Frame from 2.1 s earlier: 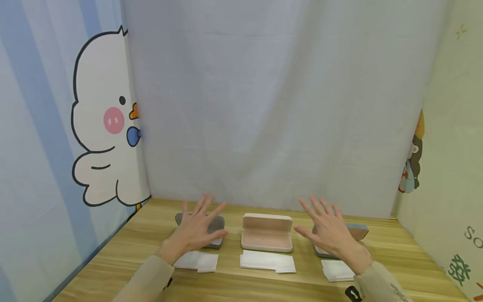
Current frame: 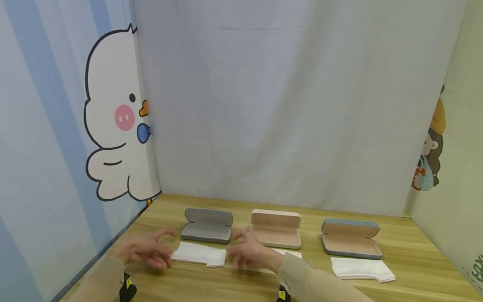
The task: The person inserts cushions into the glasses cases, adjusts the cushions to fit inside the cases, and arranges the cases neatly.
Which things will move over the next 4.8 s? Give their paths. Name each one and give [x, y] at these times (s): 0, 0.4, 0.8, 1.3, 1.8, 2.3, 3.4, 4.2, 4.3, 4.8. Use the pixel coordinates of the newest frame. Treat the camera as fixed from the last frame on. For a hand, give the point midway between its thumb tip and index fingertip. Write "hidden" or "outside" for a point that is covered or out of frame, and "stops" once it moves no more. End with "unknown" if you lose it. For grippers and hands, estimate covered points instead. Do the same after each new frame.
folded white cushion: [199, 254] [199, 254] [200, 254] [201, 254] [200, 253] [200, 245] [207, 227] stops
left hand: [176, 238] [178, 241] [180, 241] [181, 245] [181, 248] [181, 239] [187, 222] [187, 224] stops
right hand: [227, 237] [224, 245] [221, 252] [219, 256] [218, 255] [219, 245] [222, 227] [222, 229] stops

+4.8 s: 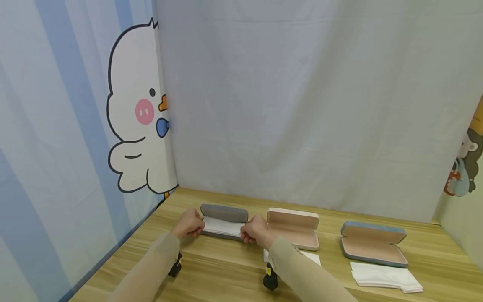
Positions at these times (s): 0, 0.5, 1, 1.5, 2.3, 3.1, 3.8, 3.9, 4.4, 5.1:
left hand: [200, 221] [200, 222] [202, 219] [202, 217] [203, 215] [203, 215] [205, 217] [205, 217] [205, 218] [236, 222]
right hand: [239, 228] [240, 229] [242, 217] [237, 222] [238, 222] [236, 222] [236, 222] [236, 223] [236, 224] [262, 213]

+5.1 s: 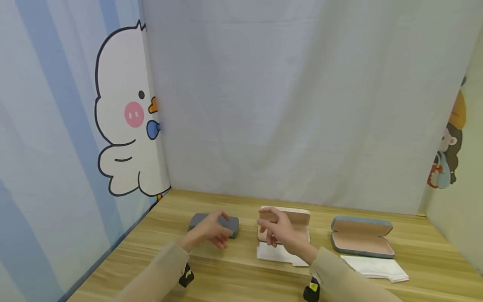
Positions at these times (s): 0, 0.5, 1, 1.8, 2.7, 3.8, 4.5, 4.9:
folded white cushion: [281, 254] [281, 254] [290, 251] [287, 245] [286, 226] [285, 230] stops
left hand: [229, 221] [256, 237] [261, 244] [260, 241] [261, 224] [262, 225] [261, 228] [256, 228]
right hand: [254, 212] [295, 235] [301, 248] [298, 242] [299, 225] [296, 228] [297, 229] [299, 231]

